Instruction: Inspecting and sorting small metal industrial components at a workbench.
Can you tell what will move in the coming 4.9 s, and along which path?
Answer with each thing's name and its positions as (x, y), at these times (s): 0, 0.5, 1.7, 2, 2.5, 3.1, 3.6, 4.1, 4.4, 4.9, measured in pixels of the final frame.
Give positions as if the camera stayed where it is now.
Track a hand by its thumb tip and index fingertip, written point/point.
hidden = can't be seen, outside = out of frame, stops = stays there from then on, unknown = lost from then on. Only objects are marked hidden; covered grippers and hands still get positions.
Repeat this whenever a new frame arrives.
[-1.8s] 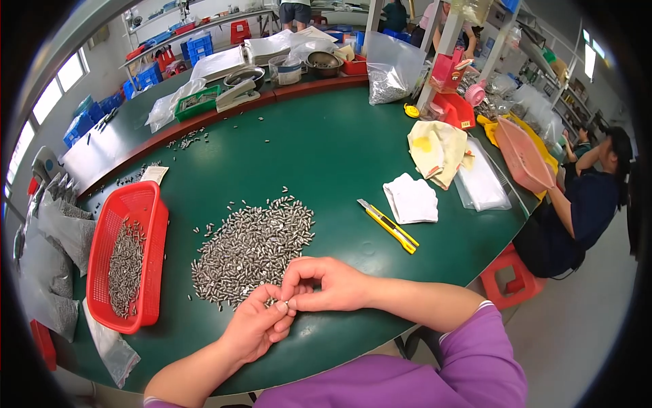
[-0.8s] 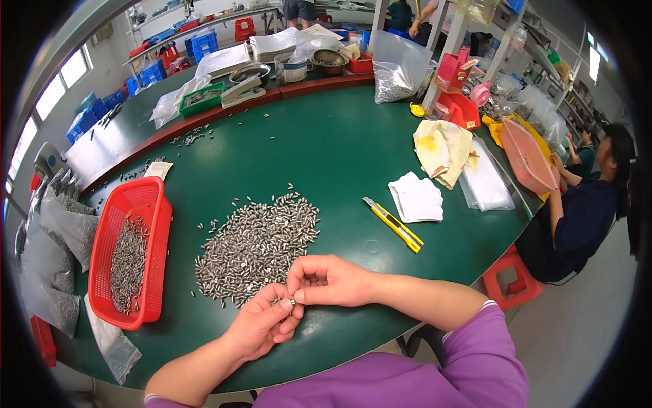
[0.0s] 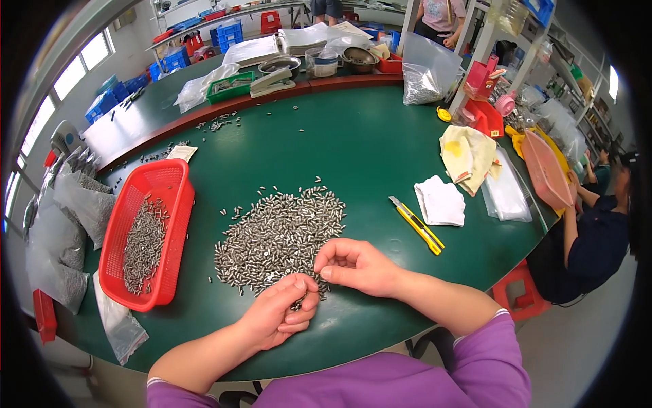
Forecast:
left hand: (301, 283)/(313, 287) (301, 282)/(309, 280) (147, 207)/(143, 195) (282, 263)/(281, 230) (284, 258)/(278, 229) (279, 265)/(277, 241) (281, 268)/(279, 244) (282, 267)/(281, 245) (283, 273)/(283, 253) (310, 300)/(316, 293)
right hand: (323, 274)/(318, 270) (325, 265)/(321, 260) (320, 255)/(318, 251) (365, 205)/(359, 196) (352, 224)/(336, 211) (348, 236)/(333, 224) (346, 236)/(332, 221) (348, 235)/(335, 217) (357, 229)/(344, 216) (361, 215)/(354, 206)

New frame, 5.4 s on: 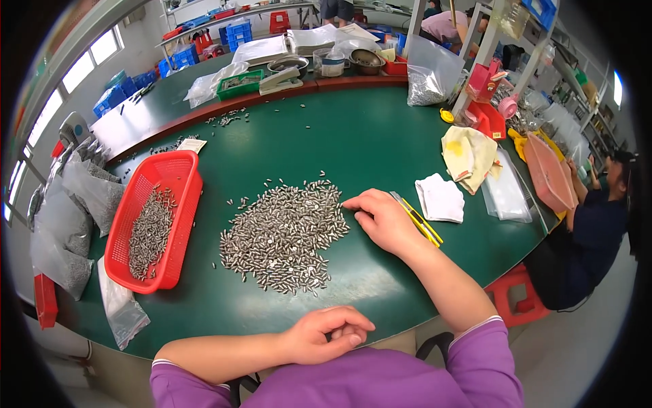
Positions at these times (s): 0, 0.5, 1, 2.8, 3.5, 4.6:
folded white cloth: (440, 199) (440, 199) (440, 199) (404, 113) (400, 106) (391, 101)
left hand: (357, 340)/(371, 326) (364, 341)/(375, 330) (365, 342)/(378, 332) (368, 339)/(380, 330) (353, 331)/(363, 324) (371, 329)/(381, 322)
right hand: (360, 214)/(350, 205) (343, 176)/(328, 161) (370, 174)/(357, 161) (368, 114)/(371, 113) (581, 136)/(585, 135) (373, 114)/(374, 107)

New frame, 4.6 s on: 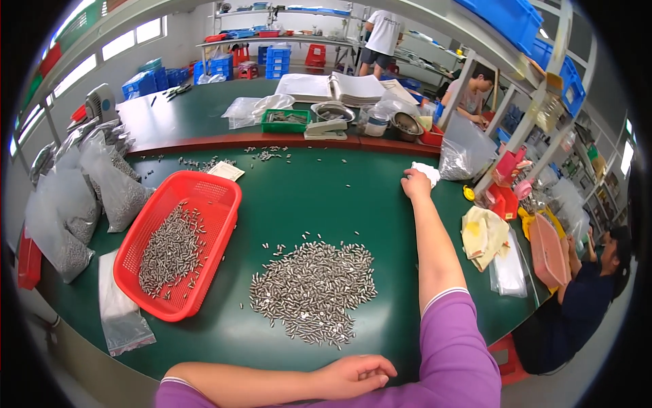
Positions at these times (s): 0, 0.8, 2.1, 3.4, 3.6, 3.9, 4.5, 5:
folded white cloth: (426, 173) (360, 154) (335, 153) (277, 192) (301, 202) (416, 184) (419, 222) (419, 222)
left hand: (385, 379)/(392, 374) (387, 379)/(395, 374) (395, 371)/(401, 368) (393, 365)/(396, 365) (390, 364)/(395, 366) (387, 366)/(391, 366) (377, 366)/(384, 366) (362, 364)/(369, 362)
right hand: (403, 179)/(405, 173) (369, 161)/(362, 160) (332, 164)/(340, 159) (294, 192)/(278, 192) (325, 196)/(301, 191) (433, 193)/(424, 181) (356, 226)/(356, 224) (370, 274)/(369, 265)

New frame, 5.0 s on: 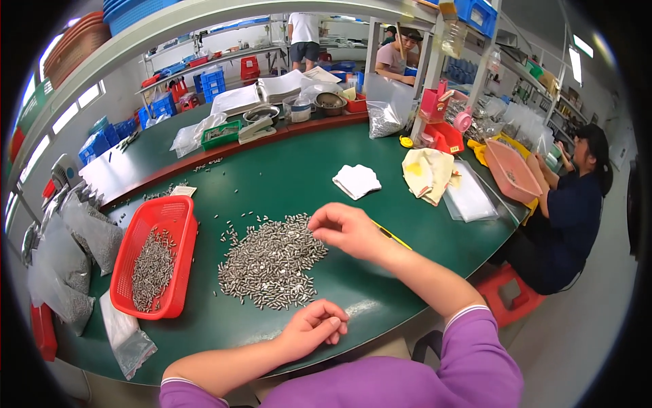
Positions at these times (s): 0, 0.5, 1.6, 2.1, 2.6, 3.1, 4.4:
left hand: (337, 320)/(344, 318) (322, 312)/(329, 305) (302, 287)/(306, 283) (311, 288)/(314, 290) (300, 283)/(313, 283) (304, 286)/(306, 282) (296, 284)/(305, 281)
right hand: (317, 235)/(314, 227) (314, 267)/(307, 259) (318, 279)/(308, 262) (318, 285)/(307, 273) (326, 263)/(316, 254) (324, 273)/(313, 269) (336, 258)/(338, 255)

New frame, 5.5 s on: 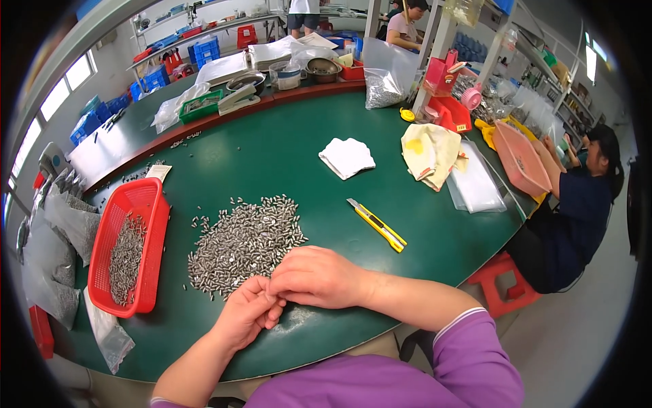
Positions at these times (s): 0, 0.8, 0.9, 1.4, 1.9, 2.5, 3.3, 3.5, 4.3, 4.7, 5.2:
left hand: (271, 292)/(275, 291) (270, 292)/(274, 291) (271, 292)/(274, 291) (266, 287)/(278, 288) (276, 288)/(286, 286) (273, 288)/(283, 280) (263, 280)/(272, 274) (264, 283)/(273, 275) (266, 284)/(274, 276) (272, 288)/(280, 282) (276, 286)/(285, 288)
right hand: (286, 297)/(276, 290) (282, 295)/(276, 287) (282, 295)/(276, 287) (285, 286)/(276, 278) (288, 277)/(277, 268) (308, 247)/(309, 241) (301, 263)/(296, 257) (299, 274)/(292, 267) (298, 269)/(295, 263) (290, 278)/(281, 267) (289, 267)/(279, 259)

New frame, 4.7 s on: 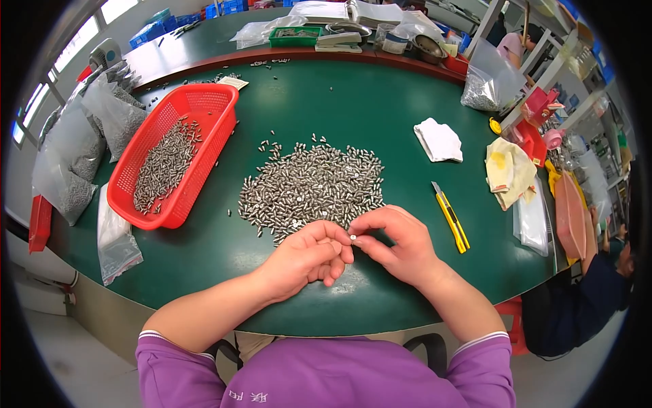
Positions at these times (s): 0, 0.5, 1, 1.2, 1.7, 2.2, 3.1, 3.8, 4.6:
handful of small metal pins: hidden (344, 247) (329, 246) (334, 246) (347, 245) (344, 246) hidden (339, 245) (328, 246)
left hand: (338, 245)/(347, 241) (342, 244)/(349, 249) (327, 230)/(345, 238) (333, 236)/(346, 239) (343, 246)/(345, 248) (341, 242)/(348, 248) (342, 245)/(348, 247) (337, 238)/(347, 252) (327, 226)/(342, 236)
right hand: (360, 241)/(358, 226) (365, 229)/(360, 217) (366, 239)/(364, 234) (363, 237)/(365, 230) (358, 247)/(355, 233) (360, 238)/(355, 223) (359, 248)/(360, 239) (367, 229)/(364, 221) (360, 247)/(362, 239)

